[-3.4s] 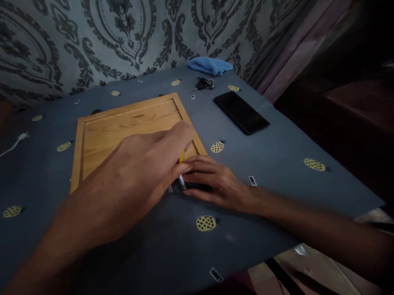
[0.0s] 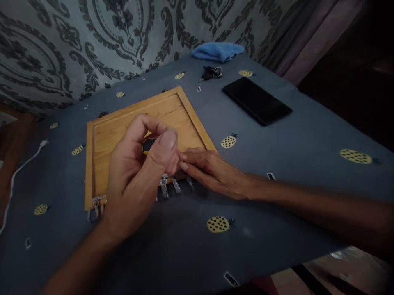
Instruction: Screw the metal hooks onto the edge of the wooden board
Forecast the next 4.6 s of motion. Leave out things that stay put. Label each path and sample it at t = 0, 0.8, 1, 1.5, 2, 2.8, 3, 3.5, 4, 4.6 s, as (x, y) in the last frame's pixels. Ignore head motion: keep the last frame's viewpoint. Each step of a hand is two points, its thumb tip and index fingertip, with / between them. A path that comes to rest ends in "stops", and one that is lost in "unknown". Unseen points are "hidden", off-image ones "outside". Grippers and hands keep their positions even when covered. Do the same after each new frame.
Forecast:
yellow and black screwdriver: (148, 147) (167, 154) (157, 156) (155, 155) (156, 157) (157, 160) (159, 161) (154, 162) (157, 164) (155, 168)
left hand: (172, 127)/(169, 145) (187, 160)/(191, 156) (170, 166)/(178, 158) (178, 162)/(168, 158) unknown
right hand: (178, 166)/(174, 174) (179, 166)/(175, 175) (181, 166)/(167, 167) (182, 166)/(167, 166) (180, 167)/(166, 165) (180, 167)/(167, 166) stops

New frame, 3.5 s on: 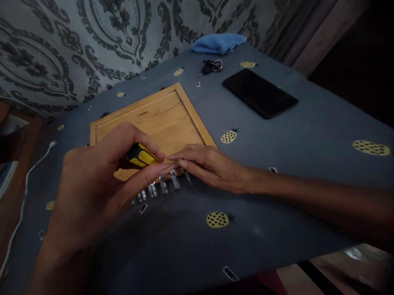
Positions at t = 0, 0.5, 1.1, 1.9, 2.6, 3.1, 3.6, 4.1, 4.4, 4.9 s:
yellow and black screwdriver: (146, 157) (149, 159) (148, 163) (157, 164) (124, 167) (131, 168) (135, 163) (132, 163) (131, 160) (125, 158)
left hand: (173, 163)/(158, 157) (177, 163)/(164, 158) (155, 171)/(164, 156) (174, 169)/(160, 165) (133, 174)/(135, 161) (141, 172)/(141, 165) (144, 168)/(143, 165) (150, 163)/(129, 170) (143, 159)/(124, 169) (136, 161)/(142, 146)
right hand: (178, 162)/(165, 162) (179, 162)/(167, 164) (178, 163)/(166, 164) (178, 163)/(167, 165) (164, 163)/(164, 174) (161, 165)/(158, 174) (162, 167)/(158, 174) (162, 167)/(157, 173) (162, 167)/(158, 174) (162, 167)/(160, 176)

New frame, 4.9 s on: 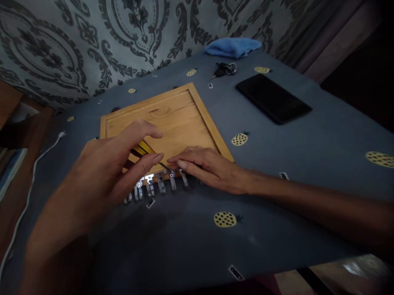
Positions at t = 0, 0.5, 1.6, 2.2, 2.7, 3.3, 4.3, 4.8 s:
yellow and black screwdriver: (145, 150) (144, 156) (145, 159) (146, 156) (146, 158) (146, 161) (149, 160) (145, 156)
left hand: (156, 154)/(161, 140) (162, 160)/(149, 156) (154, 165)/(151, 157) (161, 163)/(148, 159) unknown

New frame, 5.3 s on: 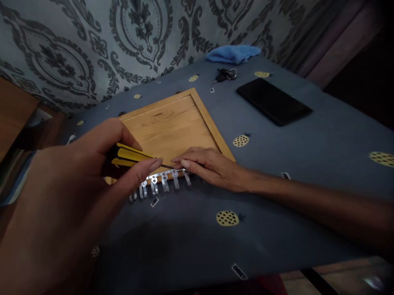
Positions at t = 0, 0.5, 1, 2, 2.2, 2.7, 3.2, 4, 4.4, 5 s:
yellow and black screwdriver: (151, 155) (149, 157) (152, 158) (142, 160) (149, 161) (154, 163) (157, 164) (153, 165) (153, 160) (148, 157)

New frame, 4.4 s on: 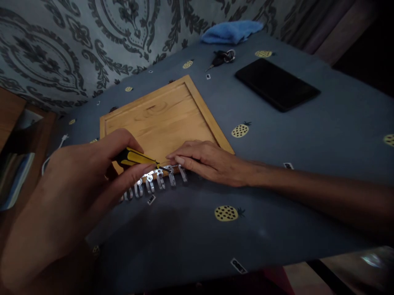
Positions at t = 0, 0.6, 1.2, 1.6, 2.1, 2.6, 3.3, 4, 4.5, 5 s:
yellow and black screwdriver: (139, 160) (135, 156) (135, 158) (135, 156) (134, 152) (130, 158) (133, 161) (112, 163) (117, 161) (124, 161)
left hand: (152, 164)/(139, 157) (149, 155)/(131, 157) (151, 152)/(126, 163) (152, 151)/(121, 170) (148, 151)/(118, 165) (146, 162)/(129, 157) (144, 164)/(130, 164) (124, 164)/(108, 173) (127, 159)/(113, 174) (130, 163)/(131, 158)
right hand: (175, 159)/(171, 168) (174, 160)/(172, 169) (175, 159)/(173, 170) (174, 159)/(174, 171) (174, 160)/(172, 169) (174, 159)/(170, 169) (174, 159)/(174, 171) (156, 159)/(157, 169) (154, 160)/(160, 173) (153, 161)/(158, 172)

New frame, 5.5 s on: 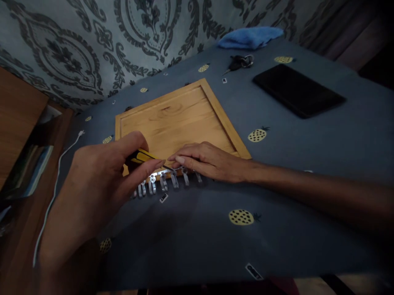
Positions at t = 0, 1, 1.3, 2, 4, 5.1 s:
left hand: (159, 154)/(145, 162) (163, 160)/(144, 164) (157, 161)/(147, 167) (162, 168)/(138, 167) unknown

